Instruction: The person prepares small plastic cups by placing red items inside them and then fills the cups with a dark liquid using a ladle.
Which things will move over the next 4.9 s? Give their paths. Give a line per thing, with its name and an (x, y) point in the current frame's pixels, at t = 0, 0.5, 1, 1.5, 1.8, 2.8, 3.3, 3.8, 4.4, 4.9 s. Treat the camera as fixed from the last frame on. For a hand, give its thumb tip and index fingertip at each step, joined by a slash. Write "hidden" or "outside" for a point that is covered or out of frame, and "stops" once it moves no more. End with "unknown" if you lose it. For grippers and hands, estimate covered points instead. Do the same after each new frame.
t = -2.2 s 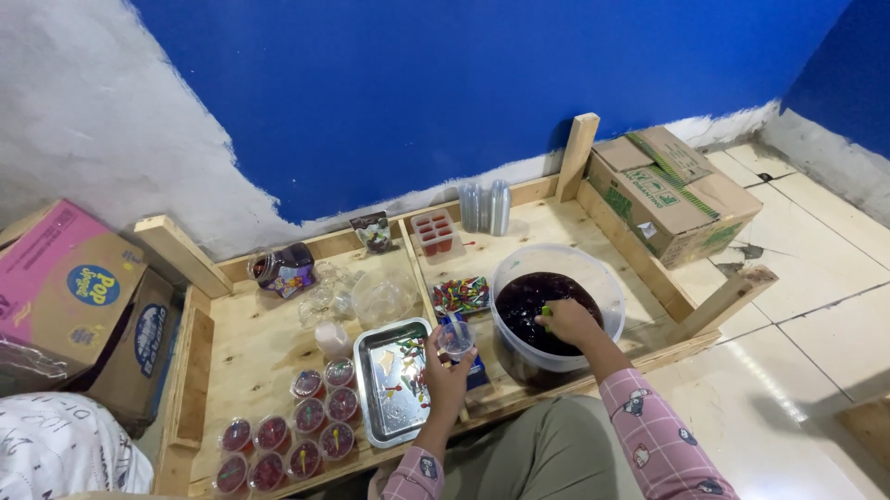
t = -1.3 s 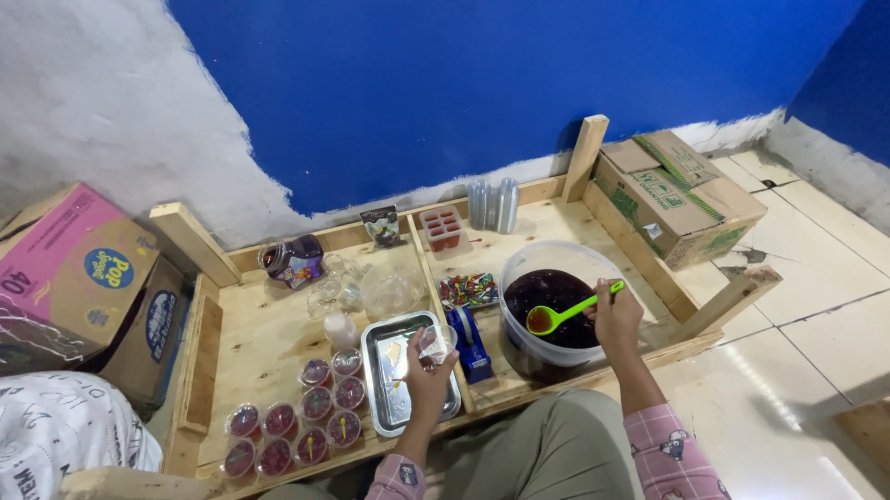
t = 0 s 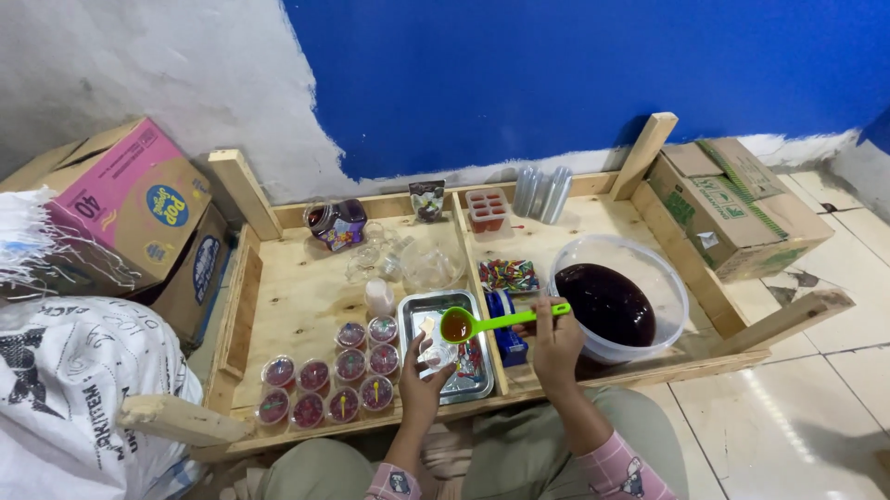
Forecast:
green plastic ladle: (492, 322) (476, 329) (466, 335) (469, 339) (536, 312) (619, 324) (630, 306) (527, 325) (482, 332) (467, 344)
small clear plastic cup: (435, 356) (433, 354) (434, 352) (439, 349) (461, 347) (516, 343) (493, 346) (451, 350) (445, 349) (443, 347)
left hand: (454, 370)/(423, 333) (454, 371)/(421, 331) (451, 371)/(421, 331) (455, 368)/(425, 329) (478, 367)/(449, 328) (533, 363)/(508, 325) (509, 367)/(481, 328) (467, 369)/(438, 332) (460, 367)/(433, 328) (459, 364)/(432, 327)
right hand: (543, 302)/(534, 307) (514, 328)/(511, 328) (491, 359)/(495, 352) (496, 384)/(500, 375) (589, 337)/(583, 332) (665, 320)/(660, 322) (691, 308)/(682, 307) (581, 325)/(575, 322) (515, 367)/(515, 357) (489, 400)/(491, 386)

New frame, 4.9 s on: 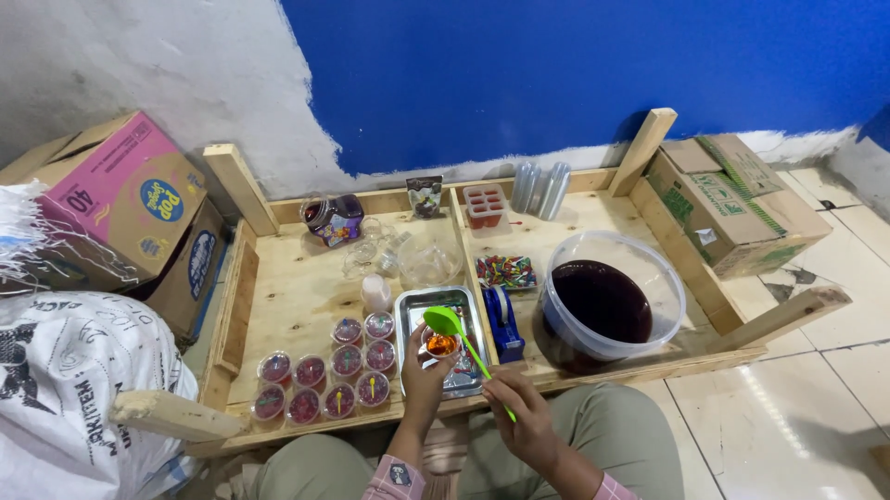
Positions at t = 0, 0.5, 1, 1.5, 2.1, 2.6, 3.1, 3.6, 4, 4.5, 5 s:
green plastic ladle: (463, 340) (536, 310) (629, 295) (624, 319) (625, 302) (515, 320) (471, 330) (459, 332) (447, 343) (474, 320) (443, 321)
small clear plastic cup: (439, 343) (462, 338) (513, 333) (528, 330) (492, 337) (442, 348) (432, 347) (431, 345) (431, 345) (425, 350) (420, 351)
left hand: (456, 360)/(429, 323) (479, 360)/(451, 319) (526, 350)/(497, 310) (543, 347)/(515, 307) (508, 358)/(477, 319) (458, 365)/(429, 327) (449, 365)/(420, 326) (447, 364)/(418, 326) (449, 361)/(419, 325) (443, 365)/(412, 334) (435, 366)/(408, 337)
right hand: (485, 396)/(487, 382) (589, 330)/(583, 325) (636, 309)/(639, 307) (661, 314)/(652, 319) (683, 302)/(669, 306) (571, 313)/(564, 314) (518, 346)/(519, 339) (491, 371)/(494, 363) (470, 404)/(472, 390) (524, 331)/(519, 326) (471, 340)/(469, 334)

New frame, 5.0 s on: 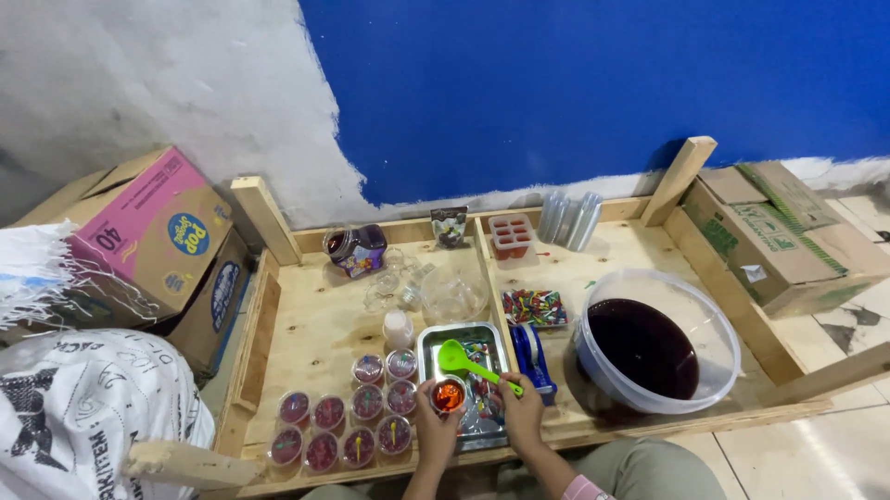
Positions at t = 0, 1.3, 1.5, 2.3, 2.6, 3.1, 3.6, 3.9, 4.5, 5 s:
green plastic ladle: (473, 367) (454, 367) stops
small clear plastic cup: (448, 396) (458, 407) (458, 406) (458, 396) (458, 396) (458, 396) (458, 396) (458, 396) (460, 411) (458, 408)
clear plastic cup lid: hidden hidden hidden hidden hidden hidden (468, 304) (464, 372) (459, 406) (458, 404)
left hand: (463, 411)/(435, 380) (465, 425)/(447, 391) (459, 428)/(443, 383) (453, 366)/(451, 343) (456, 318)/(442, 287) (448, 318)/(436, 292) (443, 338)/(428, 312) (447, 405)/(427, 379) (453, 418)/(439, 390) (450, 417)/(439, 401)
right hand: (501, 385)/(499, 377) (476, 407)/(469, 394) (474, 407)/(468, 394) (470, 366)/(471, 357) (464, 316)/(463, 309) (449, 310)/(455, 305) (466, 302)/(468, 304) (473, 373)/(473, 371) (475, 404)/(475, 383) (471, 408)/(471, 392)

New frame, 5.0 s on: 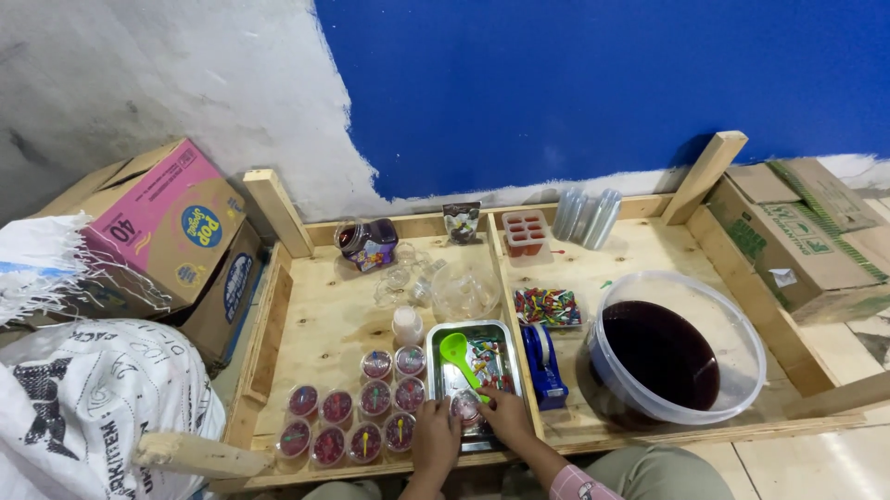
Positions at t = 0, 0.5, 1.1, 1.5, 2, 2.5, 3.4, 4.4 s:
left hand: (457, 417)/(447, 400) (456, 421)/(447, 401) (453, 425)/(449, 399) (465, 426)/(449, 399) (456, 422)/(447, 401) (460, 419)/(451, 398) (456, 393)/(455, 381) (463, 403)/(464, 388)
right hand: (480, 408)/(480, 392) (477, 415)/(481, 396) (482, 417)/(479, 394) (479, 418)/(474, 393) (474, 417)/(487, 393) (471, 415)/(483, 383) (485, 398)/(482, 381) (498, 384)/(479, 396)

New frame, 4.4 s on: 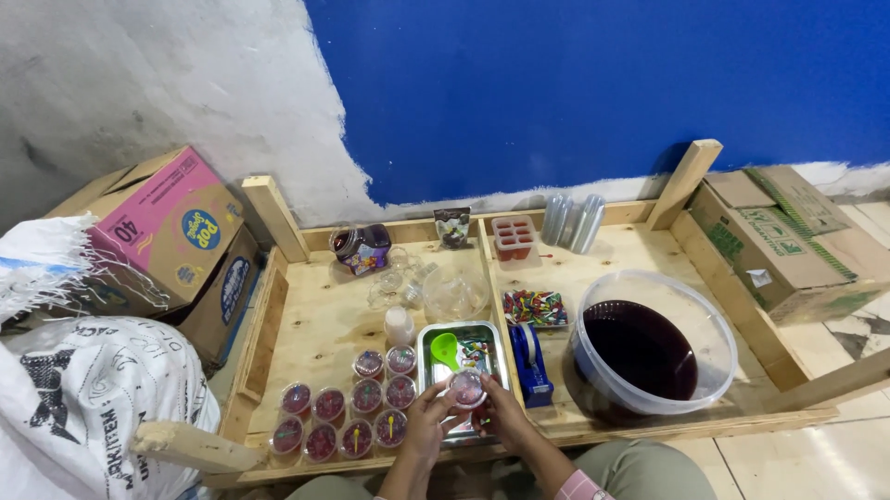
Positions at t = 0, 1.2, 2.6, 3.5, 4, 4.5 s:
small clear plastic cup: (466, 392) (465, 391) (454, 410) (460, 411) (462, 401) (463, 398)
clear plastic cup lid: (466, 387) (465, 389) (454, 406) (460, 409) (462, 398) (463, 395)
left hand: (452, 395)/(454, 382) (451, 394)/(456, 385) (437, 384)/(454, 401) (439, 385)/(455, 397) (448, 386)/(455, 379) (448, 389)/(451, 382)
right hand: (487, 378)/(468, 390) (488, 375)/(466, 392) (463, 398)/(456, 412) (470, 389)/(457, 404) (473, 385)/(458, 396) (464, 394)/(455, 400)

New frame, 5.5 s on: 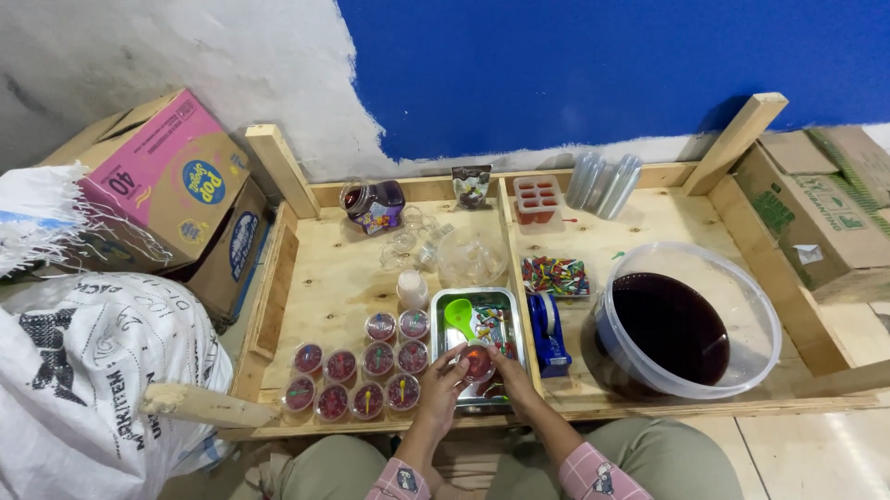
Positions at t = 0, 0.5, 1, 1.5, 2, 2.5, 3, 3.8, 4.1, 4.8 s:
left hand: (468, 363)/(466, 346) (466, 364)/(469, 350) (453, 368)/(454, 358) (452, 379)/(451, 363) (472, 371)/(476, 355) (485, 366)/(486, 350) (491, 359)/(490, 338) (456, 374)/(455, 370) (456, 373)/(456, 370) (458, 380)/(459, 364)
right hand: (493, 348)/(475, 367) (493, 349)/(480, 365) (484, 352)/(475, 378) (480, 378)/(468, 371) (491, 364)/(489, 348) (493, 362)/(491, 355) (495, 359)/(492, 339) (471, 364)/(469, 353) (474, 366)/(473, 359) (476, 369)/(478, 365)

